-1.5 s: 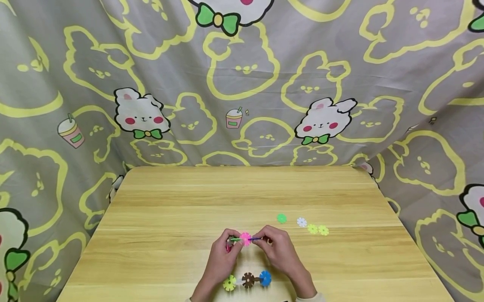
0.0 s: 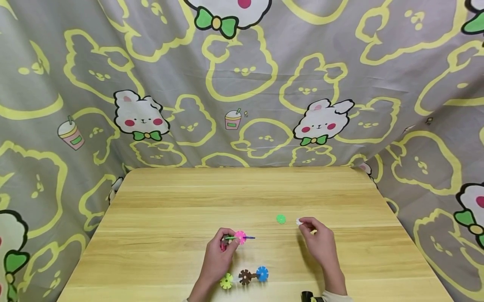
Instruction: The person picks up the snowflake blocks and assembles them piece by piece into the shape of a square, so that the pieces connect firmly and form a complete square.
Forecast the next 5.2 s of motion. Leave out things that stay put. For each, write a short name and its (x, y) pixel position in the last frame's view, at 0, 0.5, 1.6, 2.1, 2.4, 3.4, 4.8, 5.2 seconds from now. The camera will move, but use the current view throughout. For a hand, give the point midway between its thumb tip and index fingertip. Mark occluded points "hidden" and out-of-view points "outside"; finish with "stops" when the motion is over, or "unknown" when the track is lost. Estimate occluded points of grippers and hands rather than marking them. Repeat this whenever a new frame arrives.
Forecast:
yellow snowflake block: (312, 231) (312, 231) (310, 231) (304, 232) (286, 229) (260, 238) stops
right hand: (301, 226) (315, 228) (313, 233) (308, 234) (288, 232) (261, 238) stops

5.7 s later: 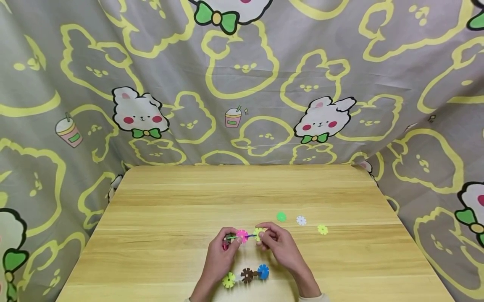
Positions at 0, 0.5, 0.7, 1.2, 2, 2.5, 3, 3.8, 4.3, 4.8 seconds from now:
multicolored snowflake block assembly: (242, 256) (245, 250) (250, 249) (249, 257) (245, 255) (246, 256) stops
yellow snowflake block: (259, 234) (261, 222) (259, 220) (241, 227) (228, 223) (229, 225) (233, 226) stops
green snowflake block: (281, 216) (281, 216) (281, 216) (281, 216) (281, 216) (281, 217) (276, 219) (246, 225) (243, 228) (241, 229)
left hand: (241, 237) (241, 236) (240, 234) (244, 234) (227, 228) (229, 227) (231, 228) stops
right hand: (258, 232) (262, 221) (259, 218) (241, 226) (285, 213) (282, 219) (276, 220) (246, 231) (241, 233) (240, 232)

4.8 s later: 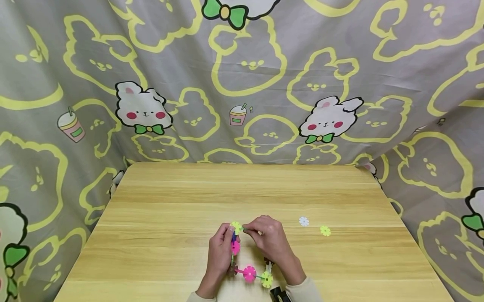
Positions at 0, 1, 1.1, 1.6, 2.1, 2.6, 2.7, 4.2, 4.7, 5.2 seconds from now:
white snowflake block: (304, 221) (304, 221) (304, 221) (303, 221) (303, 221) (305, 222) (305, 223) (255, 224) (252, 226) (250, 226)
right hand: (244, 232) (249, 225) (259, 219) (300, 213) (303, 221) (306, 225) (306, 224) (253, 226) (249, 228) (247, 228)

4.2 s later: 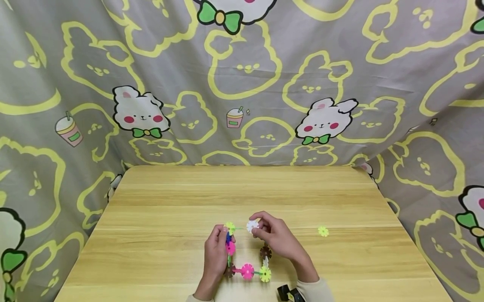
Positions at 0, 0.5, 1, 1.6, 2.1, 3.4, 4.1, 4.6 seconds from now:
green snowflake block: (238, 228) (240, 229) (238, 229) (238, 228) (234, 231) (227, 228) stops
white snowflake block: (253, 226) (250, 227) (247, 227) (246, 226) (243, 228) (235, 225) stops
yellow snowflake block: (323, 232) (323, 232) (323, 232) (323, 232) (323, 232) hidden (319, 230) (303, 218)
right hand: (250, 227) (246, 229) (245, 229) (244, 226) (244, 227) (315, 228) (321, 232) (300, 219)

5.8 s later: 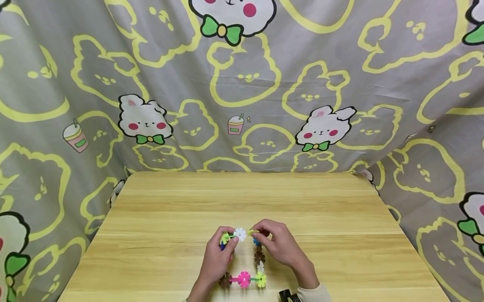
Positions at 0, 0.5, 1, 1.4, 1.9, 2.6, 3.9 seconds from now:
right hand: (252, 237) (250, 240) (249, 240) (251, 232) (260, 228) (257, 232) (255, 231)

